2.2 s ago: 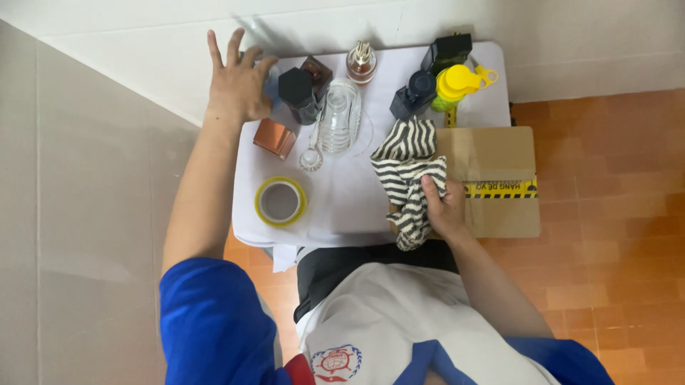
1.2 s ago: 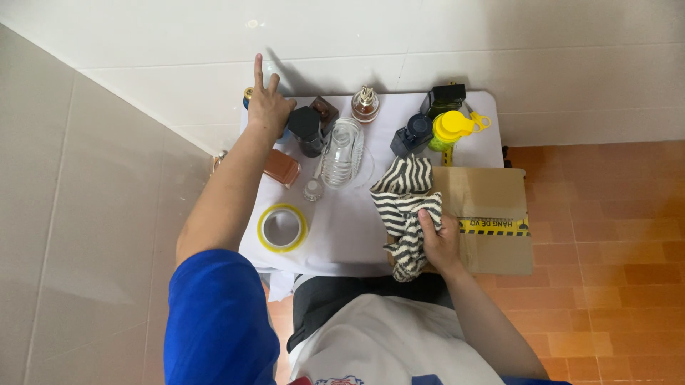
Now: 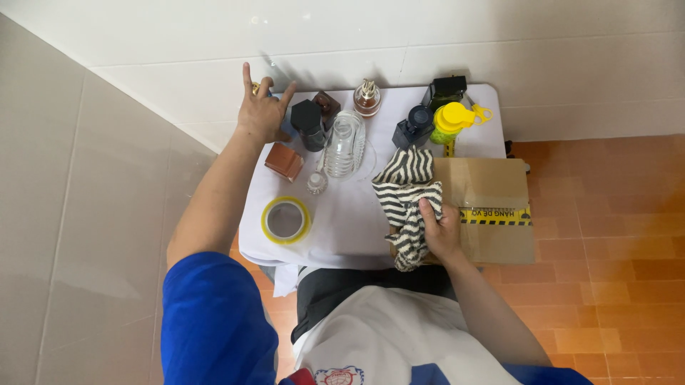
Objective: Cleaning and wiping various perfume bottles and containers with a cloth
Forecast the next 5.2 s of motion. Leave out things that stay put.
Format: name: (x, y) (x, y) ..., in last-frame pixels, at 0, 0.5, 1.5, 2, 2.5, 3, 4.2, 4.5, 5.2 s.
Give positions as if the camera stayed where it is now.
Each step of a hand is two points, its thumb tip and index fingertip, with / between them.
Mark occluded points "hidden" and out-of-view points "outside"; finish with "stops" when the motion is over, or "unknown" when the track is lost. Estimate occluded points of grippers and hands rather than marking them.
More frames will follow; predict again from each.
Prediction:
black-and-white striped cloth: (407, 203) (407, 203) (407, 204) (416, 206) (428, 201) (431, 214) (422, 222) stops
frosted pale blue perfume bottle: (285, 126) (285, 126) (285, 126) (265, 104) (331, 153) (392, 208) (402, 201) stops
left hand: (293, 142)/(295, 85) (296, 139)/(292, 83) (273, 122)/(280, 85) (276, 124)/(244, 56) (343, 183)/(312, 87) (399, 237)/(391, 144) (405, 213)/(391, 176) (401, 211)/(382, 177) (391, 205)/(381, 170)
right hand: (421, 201)/(425, 224) (421, 202)/(422, 221) (422, 198)/(428, 226) (455, 194)/(445, 200) (454, 179)/(432, 174) (438, 187)/(409, 191) (419, 202)/(411, 195) (423, 199)/(418, 197) (422, 202)/(413, 195)

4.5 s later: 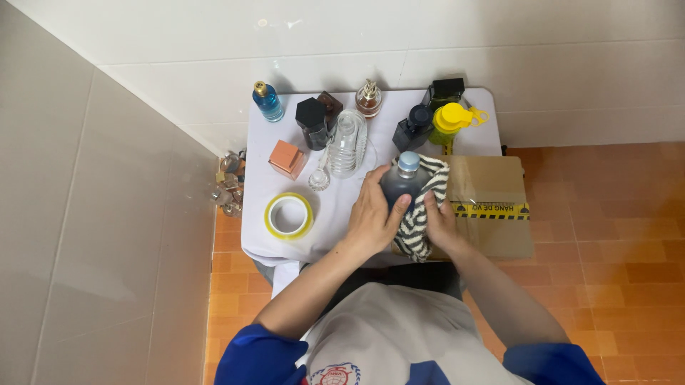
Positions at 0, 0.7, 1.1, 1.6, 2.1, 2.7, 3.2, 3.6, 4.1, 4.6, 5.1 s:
black-and-white striped cloth: (422, 214) (422, 214) (416, 216) (415, 218) (418, 217) (414, 218) (411, 216) (414, 217) (411, 221) (408, 218) (406, 218)
left hand: (407, 197)/(388, 165) (397, 190)/(387, 158) (395, 188)/(389, 159) (387, 187)/(386, 160) (385, 188)/(381, 167) (372, 186)/(373, 177) (372, 182)/(374, 169) (405, 195)/(374, 165) (406, 202)/(384, 168) (381, 190)/(388, 178) (392, 190)/(393, 180)
right hand: (425, 191)/(420, 191) (424, 194)/(415, 188) (404, 198)/(403, 186) (400, 198)/(395, 200) (413, 190)/(414, 207) (397, 199)/(401, 209) (401, 196)/(400, 209) (421, 189)/(405, 195) (402, 183)/(402, 185) (400, 197)/(404, 182) (396, 200)/(400, 192)

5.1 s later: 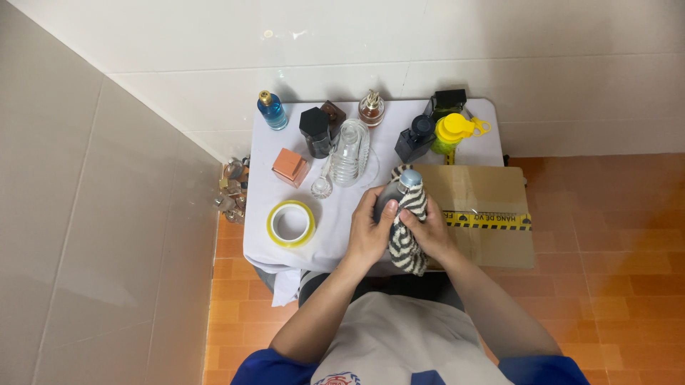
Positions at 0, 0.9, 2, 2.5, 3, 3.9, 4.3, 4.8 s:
left hand: (394, 199)/(395, 189) (378, 193)/(390, 183) (369, 190)/(385, 184) (369, 190)/(386, 185) (372, 195)/(388, 190) (371, 194)/(387, 189) (363, 189)/(382, 184) (371, 194)/(387, 190)
right hand: (398, 209)/(402, 200) (395, 208)/(396, 200) (407, 202)/(411, 224) (404, 206)/(414, 228) (387, 227)/(399, 218) (387, 225)/(397, 212) (411, 202)/(416, 230) (387, 218)/(402, 222)

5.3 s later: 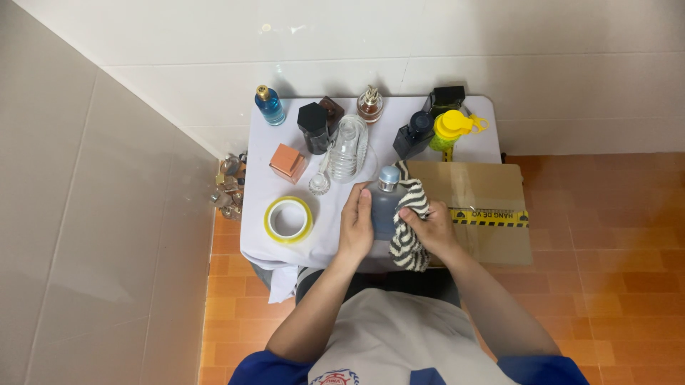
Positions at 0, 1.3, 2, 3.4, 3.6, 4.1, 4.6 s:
black-and-white striped cloth: (410, 222) (405, 226) (411, 224) (411, 232) (411, 230) (406, 240) (410, 235)
left hand: (363, 187)/(381, 183) (368, 190)/(385, 187) (362, 187)/(380, 184) (377, 203)/(373, 199) (376, 196)/(379, 182) (409, 218)/(384, 179) (406, 222)/(378, 195)
right hand: (400, 209)/(409, 224) (387, 223)/(398, 213) (401, 207)/(416, 230) (396, 233)/(405, 231) (398, 225)/(404, 224) (392, 230)/(391, 208) (408, 210)/(408, 221)

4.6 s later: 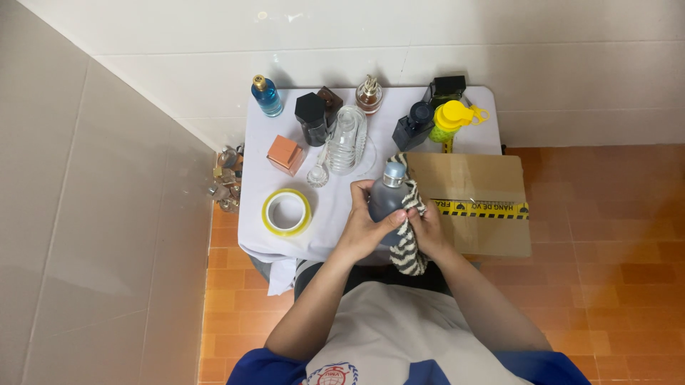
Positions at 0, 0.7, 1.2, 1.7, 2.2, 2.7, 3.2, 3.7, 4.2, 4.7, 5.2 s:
black-and-white striped cloth: (409, 227) (405, 225) (417, 218) (412, 223) (407, 227) (406, 225) (405, 224) (404, 224) (413, 225) (403, 239) (401, 244)
left hand: (406, 213)/(377, 186) (390, 197)/(392, 174) (397, 203)/(390, 195) (391, 197)/(389, 183) (395, 198)/(391, 182) (390, 192)/(385, 175) (395, 195)/(387, 178) (389, 198)/(378, 172) (406, 214)/(373, 179) (400, 204)/(368, 167) (409, 224)/(392, 178)
right hand: (407, 202)/(408, 213) (388, 211)/(398, 200) (413, 186)/(412, 214) (404, 201)/(406, 211) (392, 219)/(398, 209) (396, 212)/(398, 200) (398, 207)/(403, 208) (392, 211)/(399, 205) (423, 191)/(411, 209) (380, 218)/(392, 208) (384, 213)/(393, 199)

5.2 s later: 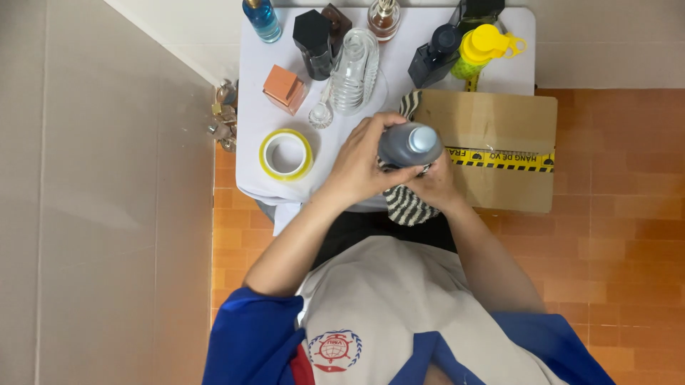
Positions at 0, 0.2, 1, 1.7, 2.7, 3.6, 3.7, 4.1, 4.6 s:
black-and-white striped cloth: (408, 196) (405, 197) (401, 165) (398, 162) (399, 163) (405, 170) (407, 168) (428, 152) (449, 164)
frosted pale blue perfume bottle: (407, 145) (403, 149) (287, 29) (264, 39) (279, 40) (277, 46) (277, 47) (275, 54) (275, 54)
black bottle with hexagonal cap: (314, 45) (314, 45) (314, 45) (314, 45) (314, 45) (307, 34) (300, 18) (336, 41) (419, 122)
left hand: (418, 176)/(403, 121) (401, 177)/(414, 122) (299, 54)/(254, 32) (275, 41)/(250, 28) (283, 56)/(269, 27) (314, 61)/outside (311, 48)/outside (353, 73)/outside (421, 146)/(390, 57)
right hand: (391, 161)/(402, 144) (386, 174)/(407, 132) (397, 154)/(400, 137) (397, 151)/(398, 137) (422, 138)/(400, 140) (445, 135)/(422, 141) (450, 132)/(421, 135) (491, 137)/(473, 97) (497, 145)/(487, 100)

